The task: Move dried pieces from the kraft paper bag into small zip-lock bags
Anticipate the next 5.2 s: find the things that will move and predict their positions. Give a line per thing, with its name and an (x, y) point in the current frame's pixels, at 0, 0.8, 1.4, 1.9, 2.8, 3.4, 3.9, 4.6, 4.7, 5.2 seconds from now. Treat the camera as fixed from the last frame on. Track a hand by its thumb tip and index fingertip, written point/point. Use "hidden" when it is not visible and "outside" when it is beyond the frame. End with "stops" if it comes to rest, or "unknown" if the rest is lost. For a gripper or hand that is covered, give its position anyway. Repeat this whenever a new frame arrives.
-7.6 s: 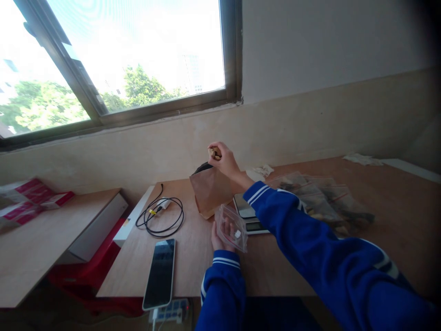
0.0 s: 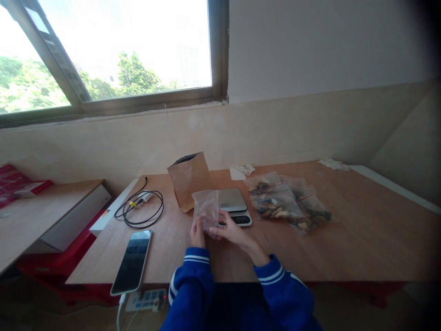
clear zip-lock bag with red seal: (207, 211) (205, 222) (201, 225) (199, 227) stops
clear zip-lock bag with red seal: (277, 205) (277, 205) (287, 211) (268, 214) (222, 223) (227, 224) (233, 227) (237, 218) (233, 218) (201, 206)
handful of dark and tan dried pieces: hidden hidden hidden hidden hidden hidden hidden (235, 218) (231, 218) (202, 206)
left hand: (200, 217)/(203, 215) (196, 228)/(190, 221) (206, 240)/(205, 225) (202, 239)/(213, 230) (223, 227)/(225, 227) (232, 227)/(232, 238) (231, 223)/(230, 237) (220, 211)/(236, 216) (221, 211)/(236, 214) (198, 203)/(206, 202)
right hand: (212, 229)/(216, 212) (269, 205)/(269, 198) (273, 212)/(274, 209) unknown

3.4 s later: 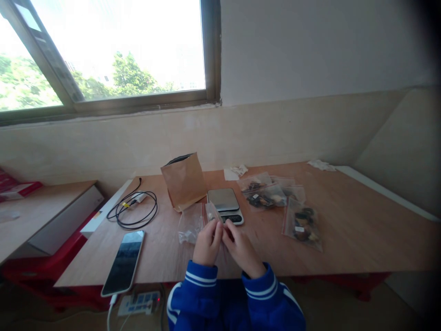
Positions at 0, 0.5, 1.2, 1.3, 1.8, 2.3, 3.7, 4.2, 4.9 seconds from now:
clear zip-lock bag with red seal: (217, 222) (223, 226) (226, 217) (222, 217) (193, 206) (188, 206) hidden (192, 213) (188, 211)
handful of dark and tan dried pieces: hidden hidden (226, 217) (222, 217) (194, 206) hidden (193, 213) (196, 199) (192, 157)
left hand: (222, 225)/(222, 236) (221, 221)/(220, 235) (212, 210)/(227, 216) (212, 211)/(227, 213) (191, 204)/(199, 202) (189, 206)/(195, 201) unknown
right hand: (220, 230)/(220, 235) (235, 222)/(240, 235) (251, 218)/(241, 222) (244, 218)/(236, 223) (221, 223)/(214, 220) (189, 207)/(182, 205) (191, 218)/(188, 209) (194, 204)/(194, 195) (189, 159)/(194, 151)

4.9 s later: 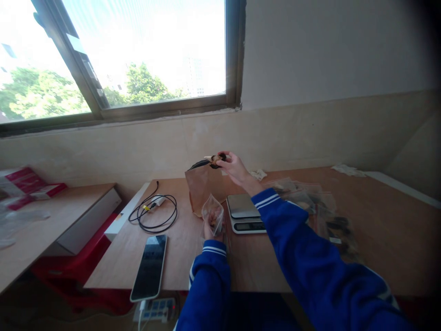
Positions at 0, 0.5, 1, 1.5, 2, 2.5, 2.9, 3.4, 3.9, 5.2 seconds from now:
clear zip-lock bag with red seal: (213, 215) (213, 215) (213, 216) (214, 216) (214, 216) (217, 219) (223, 213) (235, 220) (228, 214) (232, 212)
handful of dark and tan dried pieces: (218, 160) (211, 155) (206, 157) (210, 160) hidden hidden hidden hidden hidden hidden
handful of brown dried pieces: (213, 222) (213, 219) (212, 221) (213, 220) (214, 220) (216, 224) (223, 227) (232, 232) (233, 220) (234, 212)
left hand: (211, 213)/(215, 207) (211, 213)/(215, 208) (211, 213)/(216, 208) (212, 213)/(216, 208) (212, 212)/(216, 208) (211, 211)/(218, 206) (211, 213)/(217, 205) (216, 217)/(220, 204) (215, 216)/(218, 212) (224, 213)/(225, 209)
right hand: (216, 161)/(220, 154) (209, 160)/(208, 151) (206, 162)/(204, 154) (207, 163)/(208, 158) (204, 171)/(198, 167) (206, 178)/(200, 175) (224, 223)/(220, 219) (226, 236)/(228, 220) (227, 222)/(224, 214) (233, 205)/(227, 204)

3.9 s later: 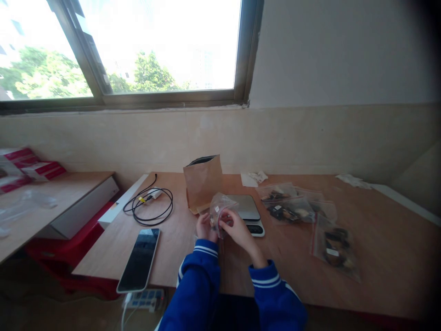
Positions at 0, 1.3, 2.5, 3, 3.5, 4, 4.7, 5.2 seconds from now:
clear zip-lock bag with red seal: (223, 213) (227, 212) (226, 212) (225, 214) (221, 214) (212, 215) stops
handful of brown dried pieces: (227, 220) (230, 213) (229, 214) (231, 209) (233, 204) (236, 198) (215, 155) (214, 158)
left hand: (210, 214)/(214, 210) (219, 212)/(221, 208) (217, 213)/(217, 209) (220, 214)/(218, 212) (214, 214)/(215, 209) (206, 216)/(207, 208) stops
right hand: (221, 222)/(219, 213) (229, 205)/(223, 203) (229, 208)/(223, 204) (222, 213)/(222, 206) (228, 209)/(230, 206) (237, 193)/(239, 190) (210, 154)/(209, 152) (209, 158)/(208, 155)

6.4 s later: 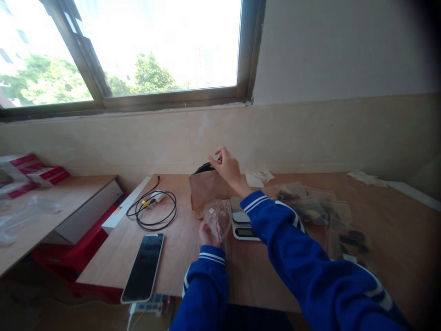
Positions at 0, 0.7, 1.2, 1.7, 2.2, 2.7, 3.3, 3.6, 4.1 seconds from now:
clear zip-lock bag with red seal: (217, 220) (217, 219) (218, 219) (222, 216) (237, 217) (232, 219) (215, 228) (216, 229) (212, 230)
left hand: (211, 219)/(214, 211) (212, 219)/(214, 215) (213, 218)/(215, 213) (216, 216)/(217, 210) (222, 224)/(221, 221) (214, 226)/(213, 220) (201, 232)/(199, 225) (213, 233)/(209, 221) (217, 243)/(221, 236)
right hand: (210, 157)/(216, 155) (215, 163)/(212, 159) (215, 165)/(212, 170) (235, 191)/(238, 188) (255, 213)/(251, 209) (249, 241)/(250, 223) (296, 235)/(289, 232) (296, 238)/(289, 233) (282, 230)/(282, 214)

